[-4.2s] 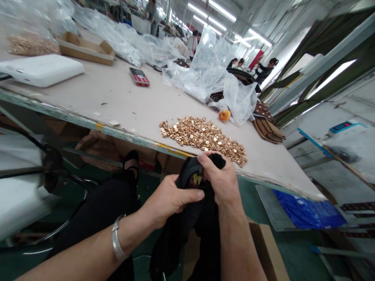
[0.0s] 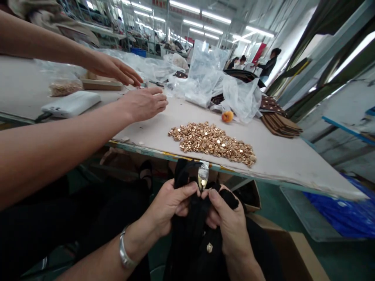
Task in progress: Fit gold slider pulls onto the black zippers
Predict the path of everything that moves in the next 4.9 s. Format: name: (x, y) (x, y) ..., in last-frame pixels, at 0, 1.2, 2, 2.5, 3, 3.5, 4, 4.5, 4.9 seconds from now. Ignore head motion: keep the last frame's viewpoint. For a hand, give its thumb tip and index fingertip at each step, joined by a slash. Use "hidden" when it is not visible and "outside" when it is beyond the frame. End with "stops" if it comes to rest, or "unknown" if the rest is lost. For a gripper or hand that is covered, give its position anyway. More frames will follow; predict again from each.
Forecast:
bunch of black zippers: (196, 219) (196, 213) (197, 212) stops
left hand: (202, 185)/(196, 196) (204, 189)/(196, 195) (206, 184)/(198, 188) (208, 182)/(198, 185) stops
right hand: (210, 189)/(206, 200) (206, 189)/(211, 196) (205, 184)/(209, 192) (205, 183)/(210, 192) (204, 183)/(209, 192) (206, 188)/(211, 194) (205, 186)/(210, 195) (205, 179)/(207, 186) (203, 179)/(207, 187)

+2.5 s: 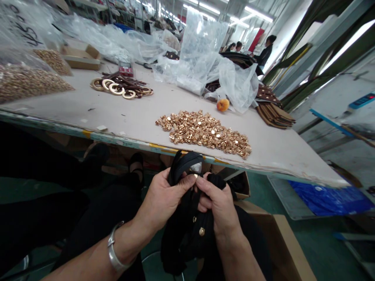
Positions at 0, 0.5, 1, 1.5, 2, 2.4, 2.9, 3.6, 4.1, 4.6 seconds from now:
bunch of black zippers: (189, 209) (190, 209) (189, 211) (190, 212) (192, 209) (190, 208) (187, 198) (199, 178) (191, 194) (184, 207)
left hand: (200, 177)/(189, 180) (199, 176)/(187, 182) (195, 178)/(184, 182) (197, 178)/(186, 183) (197, 176)/(189, 183) (196, 174)/(186, 181) (197, 178)/(196, 183) (200, 174)/(194, 178) (189, 179)/(186, 191) (184, 180)/(186, 188)
right hand: (197, 178)/(202, 187) (196, 178)/(201, 187) (198, 184)/(203, 189) (197, 182)/(202, 190) (197, 174)/(200, 181) (194, 173)/(199, 182) (196, 173)/(199, 185) (213, 124)/(215, 137) (196, 144)/(194, 143) (198, 158)/(197, 159)

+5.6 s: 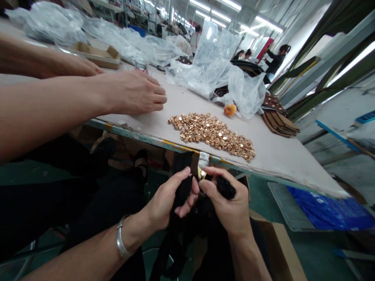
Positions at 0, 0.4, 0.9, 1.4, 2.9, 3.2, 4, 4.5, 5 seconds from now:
bunch of black zippers: (196, 212) (197, 211) (197, 206) (197, 208) (195, 203) (196, 201) (200, 188) (205, 179) (184, 174)
left hand: (189, 169)/(197, 194) (192, 168)/(192, 184) (205, 179)/(194, 184) (204, 176)/(193, 181) (207, 174)/(196, 175) (209, 176)/(197, 180) (207, 172)/(200, 176) (207, 188)/(203, 185) (182, 154)/(180, 161)
right hand: (199, 180)/(201, 172) (203, 185)/(205, 187) (207, 185)/(206, 185) (206, 183)/(207, 189) (204, 175)/(207, 185) (205, 175)/(208, 184) (205, 161)/(208, 172) (209, 149)/(212, 159) (190, 145)/(186, 143)

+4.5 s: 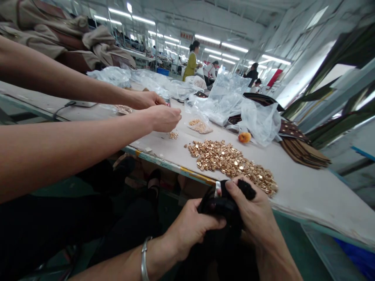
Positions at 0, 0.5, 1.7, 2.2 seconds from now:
bunch of black zippers: (224, 215) (202, 206) (216, 250) (215, 249)
left hand: (227, 226)/(221, 222) (200, 184)/(198, 190) (222, 219)/(220, 234) (219, 221)/(215, 226)
right hand: (228, 182)/(230, 192) (208, 174)/(203, 172) (226, 229)/(219, 218) (223, 215)/(217, 208)

